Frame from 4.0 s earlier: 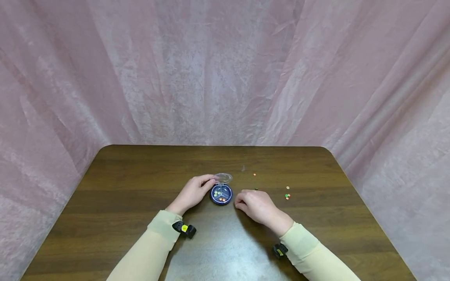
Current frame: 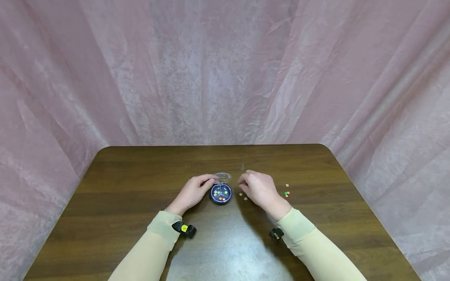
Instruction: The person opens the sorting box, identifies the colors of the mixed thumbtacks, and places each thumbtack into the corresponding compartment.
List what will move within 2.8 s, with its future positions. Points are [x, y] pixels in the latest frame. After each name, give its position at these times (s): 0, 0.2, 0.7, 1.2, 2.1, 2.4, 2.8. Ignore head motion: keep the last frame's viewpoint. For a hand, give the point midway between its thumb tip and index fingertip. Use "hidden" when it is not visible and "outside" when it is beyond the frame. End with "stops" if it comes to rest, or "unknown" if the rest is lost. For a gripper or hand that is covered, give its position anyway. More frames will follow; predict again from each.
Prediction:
green thumbtack: [240, 194] [240, 194] [240, 194] [240, 194] [245, 176] [249, 176] [249, 177]
right hand: [238, 186] [242, 190] [241, 193] [242, 193] [244, 180] stops

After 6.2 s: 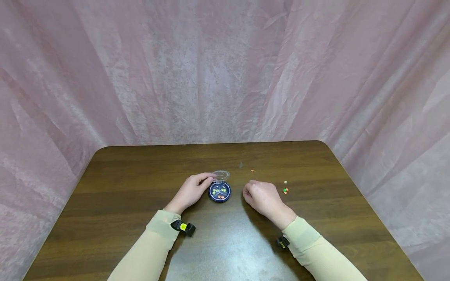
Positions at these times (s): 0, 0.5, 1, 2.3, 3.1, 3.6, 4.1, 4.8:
white thumbtack: [241, 190] [238, 184] [249, 172] [217, 187] [216, 191] stops
right hand: [246, 194] [237, 184] [249, 174] [217, 186] [218, 188] [246, 179] unknown

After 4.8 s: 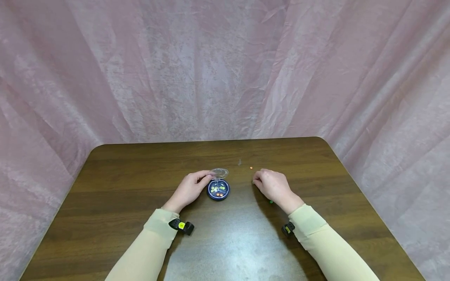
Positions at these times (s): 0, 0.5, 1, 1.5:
green thumbtack: [254, 181] [254, 181] [253, 180] [239, 181]
right hand: [252, 182] [253, 180] [254, 180] [239, 181]

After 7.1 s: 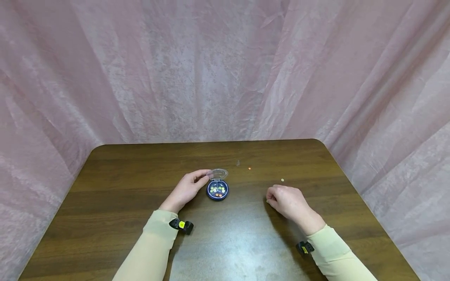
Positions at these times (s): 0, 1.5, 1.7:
right hand: [268, 200] [229, 187] [230, 185]

